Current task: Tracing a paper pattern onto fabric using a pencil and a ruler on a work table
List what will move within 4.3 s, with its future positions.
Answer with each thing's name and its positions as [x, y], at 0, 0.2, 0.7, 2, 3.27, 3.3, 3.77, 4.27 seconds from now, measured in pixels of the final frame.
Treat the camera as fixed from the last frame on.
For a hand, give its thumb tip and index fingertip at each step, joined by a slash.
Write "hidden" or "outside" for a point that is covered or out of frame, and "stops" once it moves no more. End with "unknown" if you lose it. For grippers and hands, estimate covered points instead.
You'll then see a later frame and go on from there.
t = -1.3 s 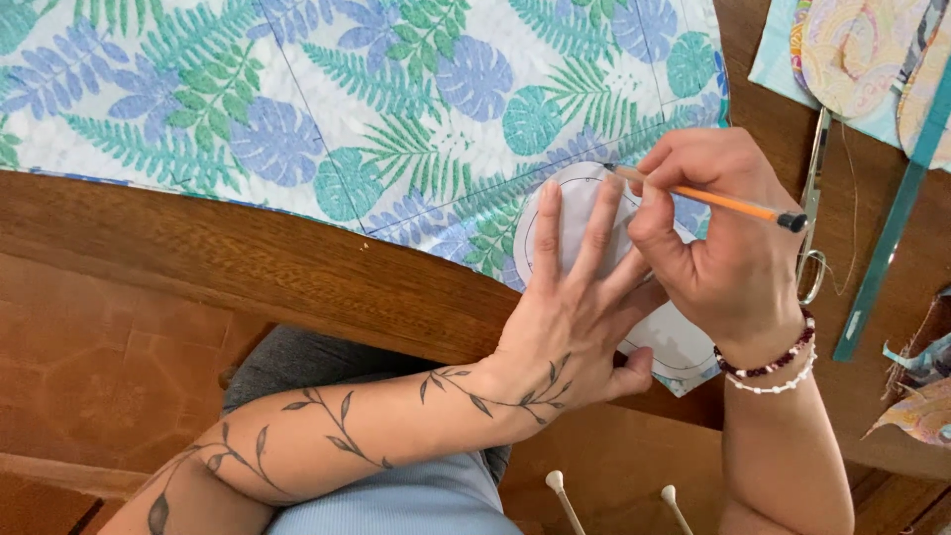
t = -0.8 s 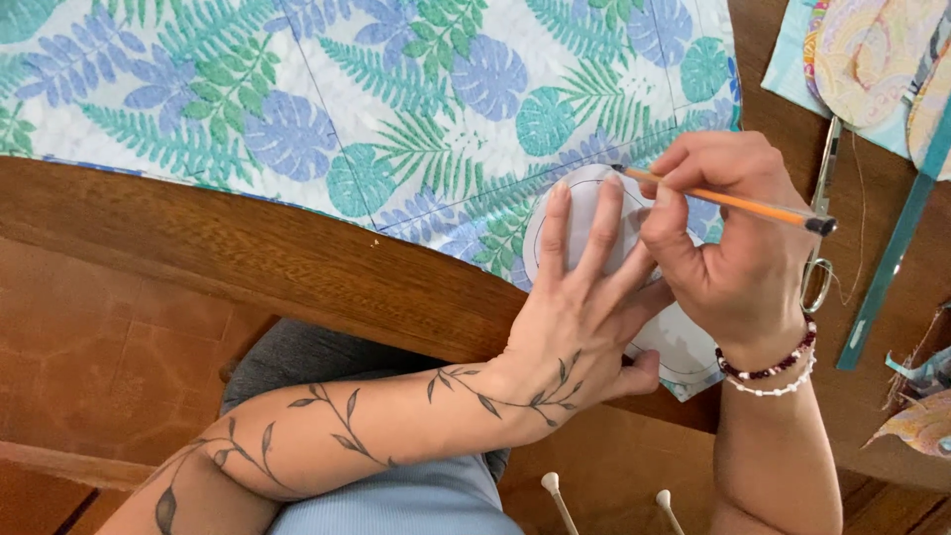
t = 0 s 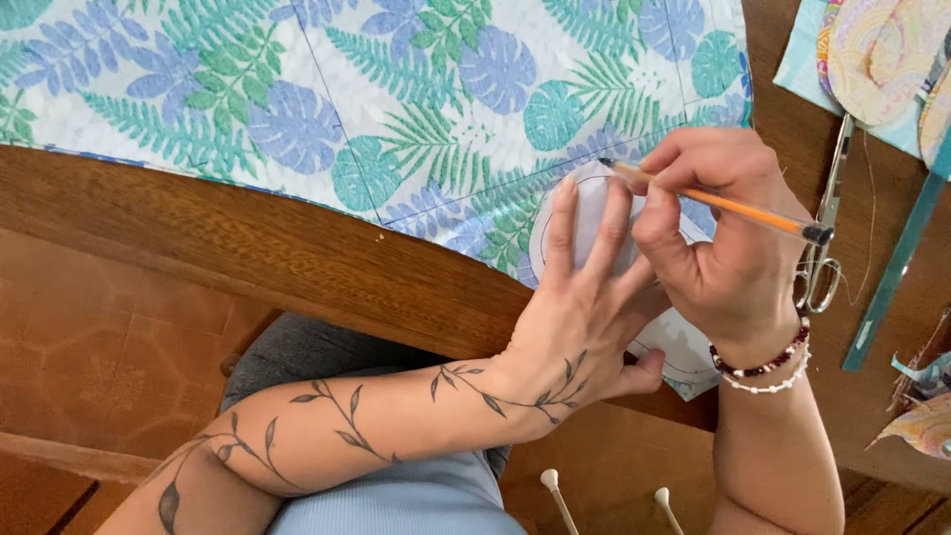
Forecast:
orange pen with black tip: [716, 201] [708, 204] [692, 212] [658, 261] [656, 279] [656, 280] [766, 257] [827, 270]
left hand: [660, 356]/[686, 254] [661, 355]/[677, 258] [668, 365]/[677, 239] [669, 361]/[684, 233] [652, 334]/[680, 228] [655, 337]/[683, 229] [667, 364]/[699, 260] [663, 346]/[673, 260]
right hand: [657, 184]/[667, 177] [650, 185]/[664, 178] [634, 194]/[643, 193] [597, 269]/[609, 248] [592, 274]/[596, 283] [593, 273]/[596, 281] [762, 277]/[774, 244] [837, 259]/[795, 279]

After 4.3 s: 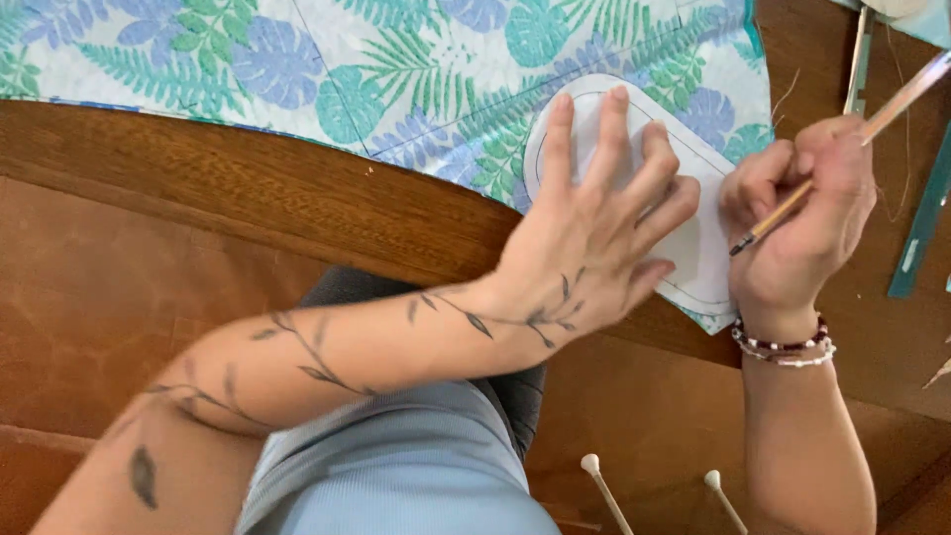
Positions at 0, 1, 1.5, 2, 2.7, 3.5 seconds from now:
orange pen with black tip: [840, 155] [659, 240] [674, 252] [670, 254] [689, 266] [695, 272]
right hand: [847, 136]/[806, 175] [580, 210]/[603, 217] [595, 223]/[617, 233] [592, 222]/[616, 233] [604, 237]/[628, 247] [619, 241]/[630, 251]

